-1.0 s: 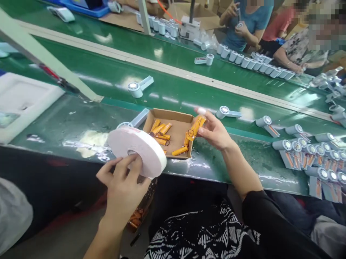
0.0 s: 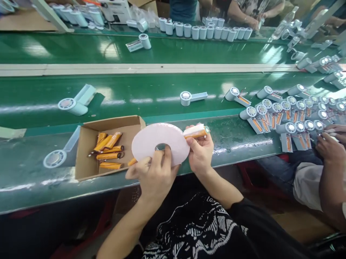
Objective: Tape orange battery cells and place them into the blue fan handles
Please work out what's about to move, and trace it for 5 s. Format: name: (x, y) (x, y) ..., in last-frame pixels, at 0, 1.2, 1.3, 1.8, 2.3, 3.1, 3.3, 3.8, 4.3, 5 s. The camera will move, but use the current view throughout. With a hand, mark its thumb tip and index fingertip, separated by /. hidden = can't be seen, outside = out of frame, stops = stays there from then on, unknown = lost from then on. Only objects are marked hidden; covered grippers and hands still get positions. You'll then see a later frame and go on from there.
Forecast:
white foam tape roll: (161, 146) (180, 152) (180, 152) (180, 152) (180, 152) (181, 149) (181, 150) (99, 165) outside (84, 177)
orange battery cell: (196, 133) (216, 92) (212, 94) hidden hidden hidden (212, 100) (162, 118) stops
light blue fan housing: (191, 98) (199, 104) (201, 105) (202, 102) (203, 98) (207, 96) (206, 98) (153, 114) stops
left hand: (174, 158)/(168, 145) (195, 101)/(194, 102) (196, 100)/(197, 101) (205, 96)/(202, 95) (192, 114)/(195, 100) (175, 165)/(180, 147) (171, 167)/(181, 153) (92, 185)/(103, 171) (68, 210)/(8, 216) (99, 193)/(97, 175)
right hand: (185, 134)/(190, 122) (212, 97)/(210, 90) (208, 98)/(206, 92) (204, 105)/(203, 103) (204, 102)/(206, 104) (213, 101)/(214, 102) (214, 95)/(216, 99) (129, 208)/(134, 192) (112, 137)/(108, 137) (131, 157)/(114, 145)

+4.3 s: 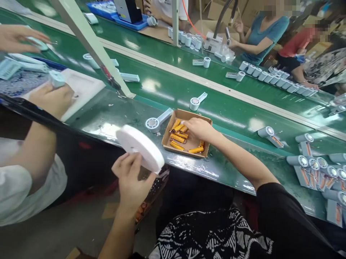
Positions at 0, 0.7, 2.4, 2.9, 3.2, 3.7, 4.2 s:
white foam tape roll: (141, 148) (185, 151) (169, 164) (157, 169) (169, 164) (181, 157) (203, 161)
orange battery cell: hidden hidden hidden hidden hidden (200, 127) (235, 156)
left hand: (153, 167)/(145, 152) (175, 166)/(191, 154) (174, 178)/(172, 172) (170, 178)/(163, 174) (178, 174)/(174, 167) (182, 171)/(186, 164) (198, 171)/(208, 166)
right hand: (188, 130)/(183, 128) (217, 153)/(207, 139) (190, 165)/(179, 167) (182, 137)/(182, 131) (195, 133)/(188, 126) (195, 132)/(194, 124) (231, 158)/(227, 152)

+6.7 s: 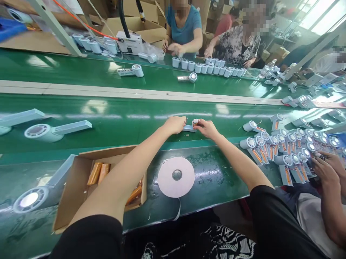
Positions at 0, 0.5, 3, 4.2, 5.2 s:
white foam tape roll: (176, 176) (176, 176) outside (99, 218) (175, 183)
orange battery cell: (195, 125) hidden (220, 126) stops
orange battery cell: hidden hidden hidden (143, 186) (223, 146)
light blue fan housing: (187, 127) hidden (213, 125) stops
left hand: (184, 125)/(184, 124) (185, 122)/(186, 119) outside (90, 238)/(111, 214) (165, 190)/(175, 175)
right hand: (193, 127)/(193, 125) (190, 132)/(186, 128) (99, 207)/(105, 198) (135, 202)/(131, 184) (223, 143)/(230, 134)

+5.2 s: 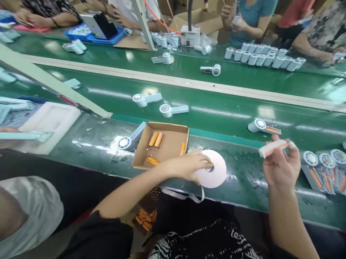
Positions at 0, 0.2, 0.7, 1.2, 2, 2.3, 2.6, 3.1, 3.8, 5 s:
white foam tape roll: (210, 168) (206, 165) (206, 165) (206, 165) (206, 165) (206, 165) (206, 165) (212, 167) (32, 211) (136, 178)
orange battery cell: (274, 149) (267, 150) (234, 127) (200, 112) hidden hidden hidden (206, 116) (219, 122) (219, 122)
light blue fan housing: (172, 110) (172, 110) (184, 116) (189, 118) (196, 118) (194, 114) (193, 111) (201, 112) (214, 117) (214, 117)
left hand: (198, 171)/(208, 162) (181, 120)/(181, 119) (178, 114)/(176, 107) (183, 118)/(182, 116) (185, 111)/(183, 107) (190, 110)/(192, 108) (198, 172)/(198, 163) (200, 180)/(209, 168) (110, 192)/(81, 182) (136, 190)/(146, 176)
right hand: (274, 146)/(285, 139) (266, 152)/(277, 144) (226, 125)/(231, 115) (194, 108)/(194, 103) (194, 119)/(193, 118) (190, 117)/(191, 118) (192, 118)/(194, 120) (203, 118)/(205, 117) (144, 235)/(158, 229) (168, 163)/(162, 153)

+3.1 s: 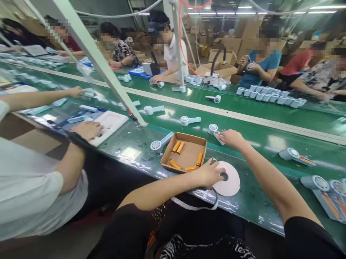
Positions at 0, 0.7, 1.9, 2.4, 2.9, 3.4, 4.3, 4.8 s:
white foam tape roll: (225, 178) (121, 167) (168, 170) (201, 188) (230, 204) (230, 178) (226, 177) (226, 177)
orange battery cell: (220, 137) (259, 149) stops
orange battery cell: hidden hidden (194, 152) (220, 171) outside (271, 178) (226, 127) (228, 131)
light blue fan housing: (216, 132) (252, 144) stops
light blue fan housing: (189, 120) (189, 120) (189, 120) (189, 120) (189, 120) (189, 120) (214, 133) (216, 132)
left hand: (212, 191)/(221, 181) (149, 176)/(138, 162) (163, 183)/(173, 172) unknown
right hand: (220, 136)/(221, 136) (170, 216)/(178, 219) (196, 160)/(190, 153) (210, 174)/(211, 170) (343, 172)/(345, 168) (268, 181)/(273, 179) (224, 131)/(225, 125) (220, 138)/(217, 134)

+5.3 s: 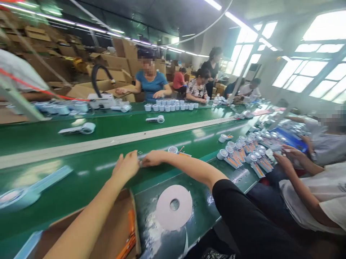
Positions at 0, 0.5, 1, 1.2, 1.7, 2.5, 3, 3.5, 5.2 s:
white foam tape roll: (174, 207) (176, 198) outside hidden outside (145, 258) (156, 248) (170, 241) (173, 213)
orange battery cell: hidden (134, 219) (134, 219) (132, 221) (129, 229) (178, 210) (182, 213) (196, 201) (124, 156)
light blue fan housing: (141, 161) (151, 161) stops
light blue fan housing: (30, 192) (30, 192) (30, 192) (30, 192) (30, 192) (30, 192) (30, 192) (30, 192) (124, 167)
left hand: (138, 159)/(142, 155) (174, 226)/(177, 204) outside outside outside outside outside/(161, 251) outside/(181, 242) (115, 173)/(117, 170)
right hand: (147, 165)/(148, 166) (193, 172)/(189, 170) outside (124, 239)/(120, 237) (128, 232)/(132, 220) (181, 217)/(179, 206) (183, 222)/(177, 204) (190, 213)/(191, 197) (123, 160)/(121, 156)

